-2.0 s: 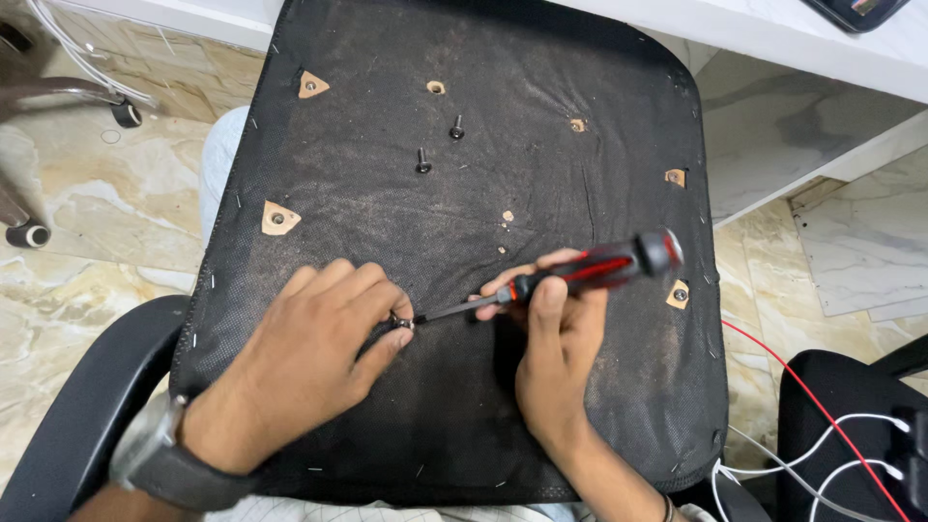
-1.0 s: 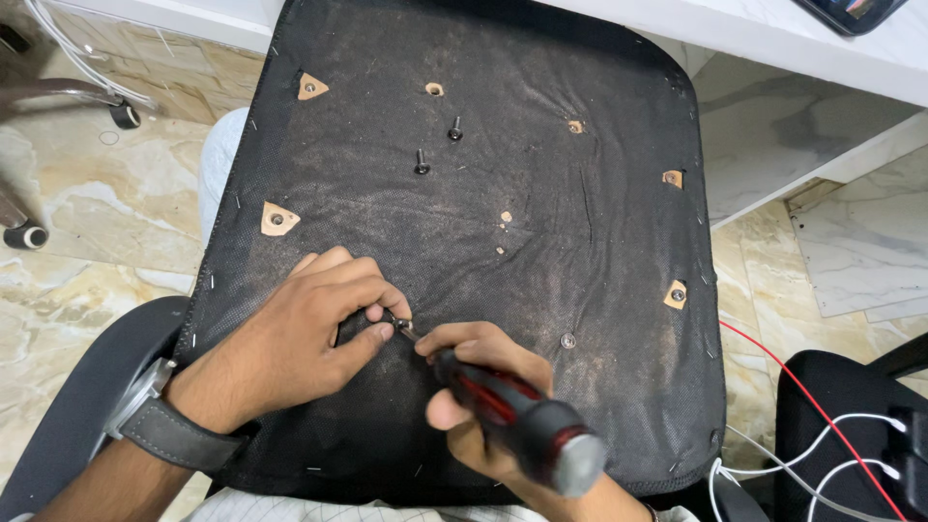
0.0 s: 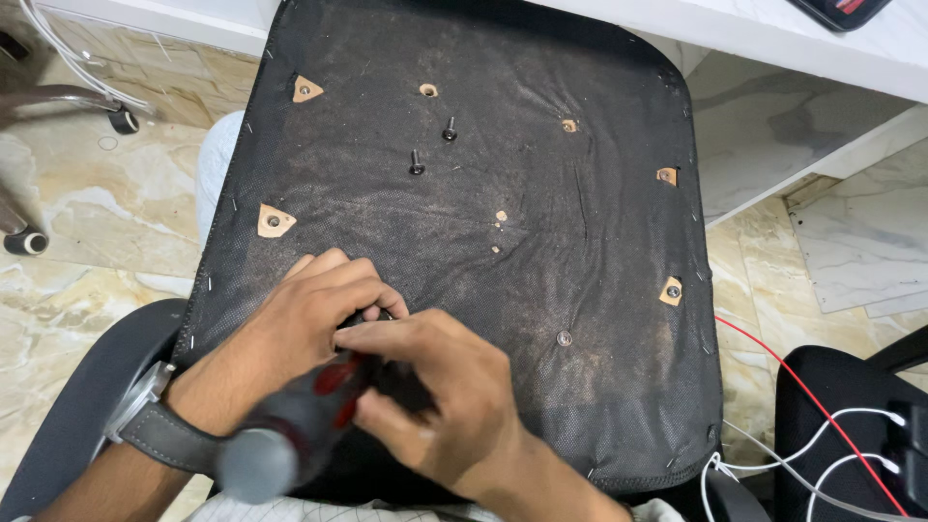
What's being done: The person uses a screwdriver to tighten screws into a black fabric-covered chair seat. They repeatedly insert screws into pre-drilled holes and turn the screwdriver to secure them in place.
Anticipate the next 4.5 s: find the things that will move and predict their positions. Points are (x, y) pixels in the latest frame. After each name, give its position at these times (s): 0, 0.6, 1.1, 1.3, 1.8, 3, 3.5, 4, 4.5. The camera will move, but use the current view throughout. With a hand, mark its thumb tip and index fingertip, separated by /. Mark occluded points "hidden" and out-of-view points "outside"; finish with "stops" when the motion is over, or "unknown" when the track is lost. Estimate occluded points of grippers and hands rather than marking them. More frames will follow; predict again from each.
red and black screwdriver: (312, 406) (256, 387) (398, 418) (363, 412) (304, 388) (282, 482) (203, 503) (256, 478) (380, 385)
left hand: (374, 353)/(395, 322) (383, 328)/(394, 319) (382, 349)/(385, 321) (376, 359)/(381, 326) (374, 350)/(371, 324) (414, 339)/(397, 320) (419, 344)/(411, 324) (418, 355)/(391, 324) (391, 352)/(394, 318)
right hand: (358, 386)/(359, 333) (317, 377)/(334, 332) (354, 410)/(368, 376) (291, 389)/(348, 379) (258, 445)/(329, 426) (189, 456)/(268, 430) (366, 298)/(371, 324) (273, 369)/(337, 366) (299, 411)/(353, 383)

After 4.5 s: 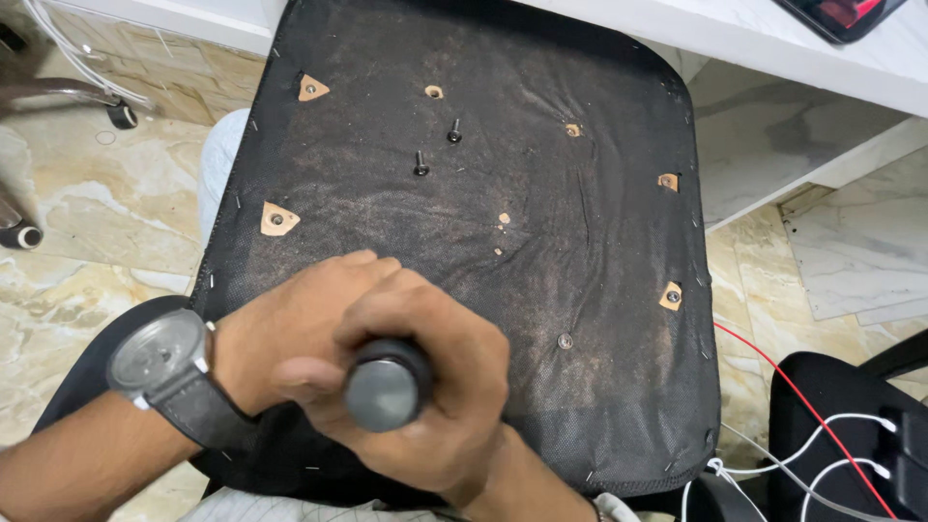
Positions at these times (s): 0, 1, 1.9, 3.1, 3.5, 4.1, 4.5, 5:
red and black screwdriver: (389, 380) (490, 313) (491, 312) (552, 365) (536, 375) (540, 357) (542, 360) (538, 343)
left hand: (396, 350)/(399, 316) (383, 341)/(401, 308) (387, 347)/(391, 330) (384, 362)/(387, 329) (383, 349)/(384, 328) (387, 344)/(387, 324) (386, 348)/(385, 327) (392, 355)/(396, 315)
right hand: (310, 404)/(362, 378) (465, 317)/(488, 283) (464, 317)/(487, 285) (453, 357)/(419, 331) (439, 376)/(406, 327) (444, 373)/(404, 324) (436, 374)/(404, 331) (434, 368)/(383, 328)

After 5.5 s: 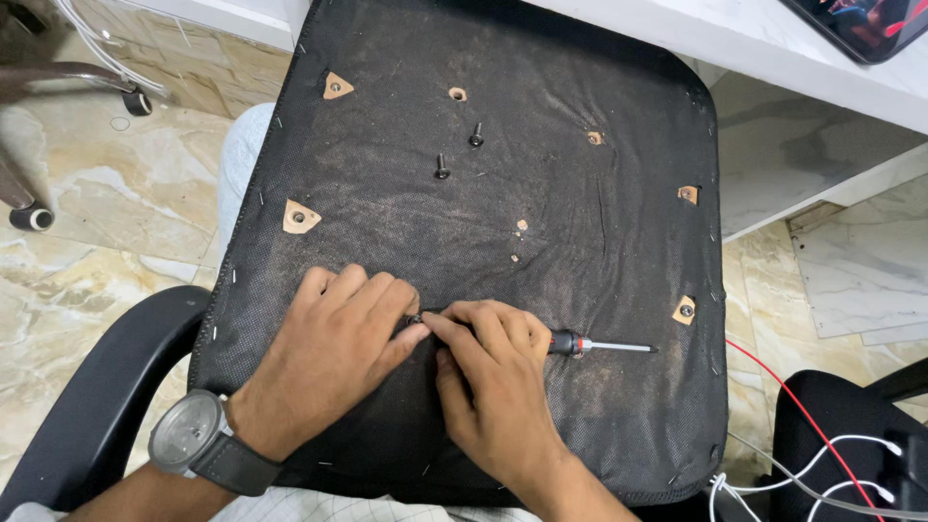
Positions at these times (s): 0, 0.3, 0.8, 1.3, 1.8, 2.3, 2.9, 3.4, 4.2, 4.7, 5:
black screw: (416, 319) (415, 319) (413, 319) (414, 321) (415, 322) (416, 323) (415, 320) (412, 322) (417, 321) (414, 323) (390, 307)
left hand: (423, 341)/(407, 310) (415, 350)/(414, 306) (424, 339)/(408, 308) (418, 341)/(406, 313) (419, 343)/(407, 314) (413, 348)/(404, 315) (425, 339)/(397, 318) (419, 345)/(413, 312) (417, 341)/(413, 316) (424, 343)/(409, 313) (419, 305)/(383, 304)
right hand: (441, 358)/(426, 320) (448, 372)/(412, 316) (447, 359)/(423, 319) (446, 352)/(428, 321) (438, 361)/(411, 318) (435, 348)/(420, 309) (439, 342)/(431, 315) (446, 351)/(419, 315) (450, 340)/(442, 310) (451, 341)/(446, 314) (458, 345)/(459, 302)

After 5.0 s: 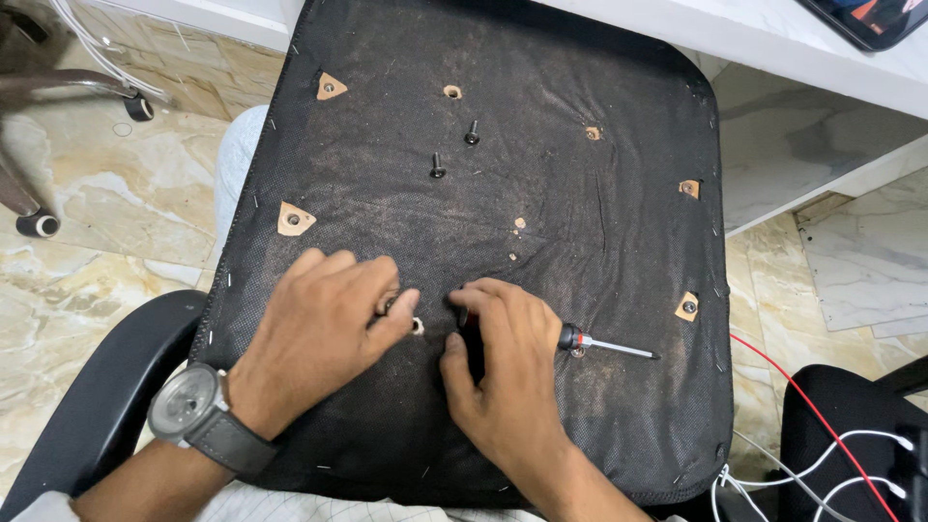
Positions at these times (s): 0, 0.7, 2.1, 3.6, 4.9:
red and black screwdriver: (567, 336) (539, 308) (612, 281) (664, 247) (652, 328)
black fabric chair seat: (481, 246) (481, 246) (481, 246) (497, 228) (500, 237)
black screw: (386, 303) hidden (548, 133) stops
left hand: (418, 303)/(382, 302) (392, 278)/(403, 216) (283, 378)/(281, 300) (261, 309)/(209, 253) (277, 139)/(259, 116)
right hand: (457, 342)/(457, 299) (510, 318)/(537, 288) (598, 293)/(634, 270) (665, 279)/(703, 283) (648, 382)/(675, 395)

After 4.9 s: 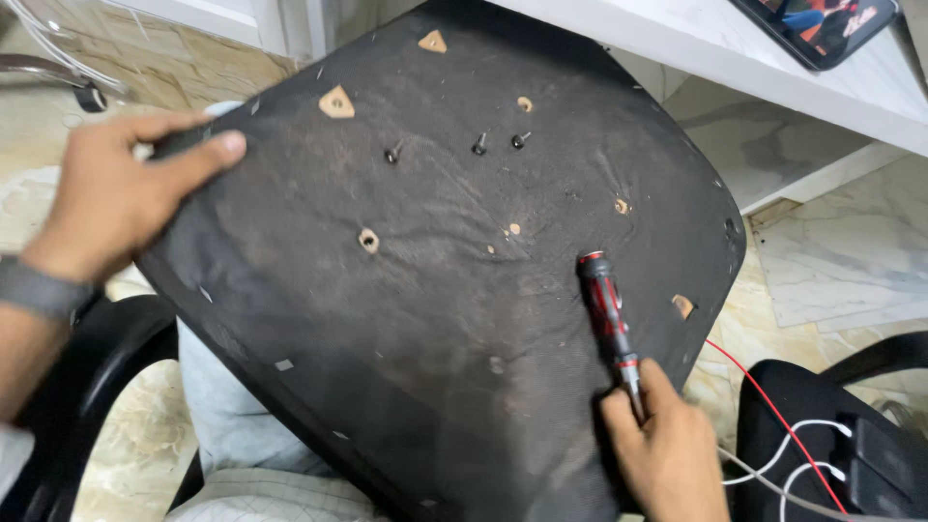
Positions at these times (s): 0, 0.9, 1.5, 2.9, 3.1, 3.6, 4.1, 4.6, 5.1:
red and black screwdriver: (615, 334) (514, 331) (396, 341) (371, 345) (444, 336) (534, 353) (542, 355) (550, 363) (516, 341)
black fabric chair seat: (467, 246) (442, 224) (446, 251) (435, 289) (425, 291) stops
black screw: hidden hidden hidden hidden (370, 431) (383, 431) (382, 428) (383, 430) (399, 375)
left hand: (237, 148)/(219, 124) (222, 180)/(162, 121) (287, 66)/(278, 22) (347, 451)/(350, 403) (363, 482)/(368, 441) (366, 461)/(366, 433) (373, 457)/(375, 430) (376, 461)/(362, 436) (380, 443)/(376, 416)
right hand: (612, 386)/(637, 398) (511, 412)/(524, 417) (381, 442)/(387, 434) (397, 401)/(392, 435) (437, 413)/(422, 435) (438, 404)/(426, 401) (463, 394)/(449, 393) (464, 403)/(449, 395) (442, 397)/(435, 392)

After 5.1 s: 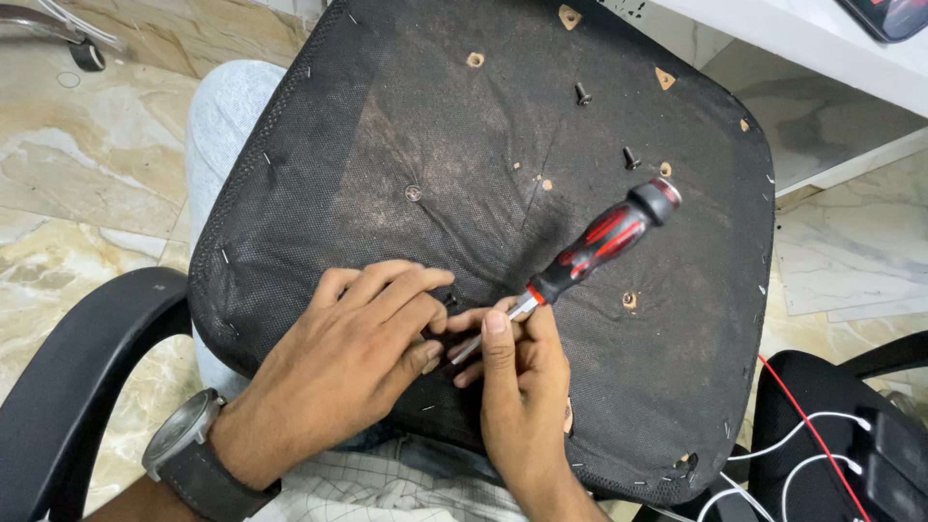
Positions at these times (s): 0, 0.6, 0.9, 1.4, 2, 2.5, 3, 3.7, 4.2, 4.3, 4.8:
red and black screwdriver: (568, 270) (477, 243) (491, 261) (489, 256) (513, 239) (637, 221) (643, 181) (470, 63) (466, 91) (453, 98) (442, 109)
black screw: (448, 300) (384, 293) (351, 289) stops
left hand: (441, 349)/(438, 325) (409, 256)/(424, 242) (294, 139)/(251, 87) (307, 152)/(223, 125) (349, 220)/(297, 141) (424, 265)/(424, 199) (411, 231)/(395, 175) (405, 193)/(389, 176) (408, 205)/(384, 196) (407, 206)/(383, 195) (404, 207)/(376, 200)
right hand: (495, 316)/(485, 316) (496, 300)/(479, 315) (522, 308)/(532, 316) (521, 310)/(528, 309) (538, 295)/(538, 301) (625, 280)/(609, 283) (544, 196)/(537, 203) (407, 141)/(421, 142) (412, 157)/(420, 155) (407, 162)/(416, 157) (393, 172)/(419, 170)

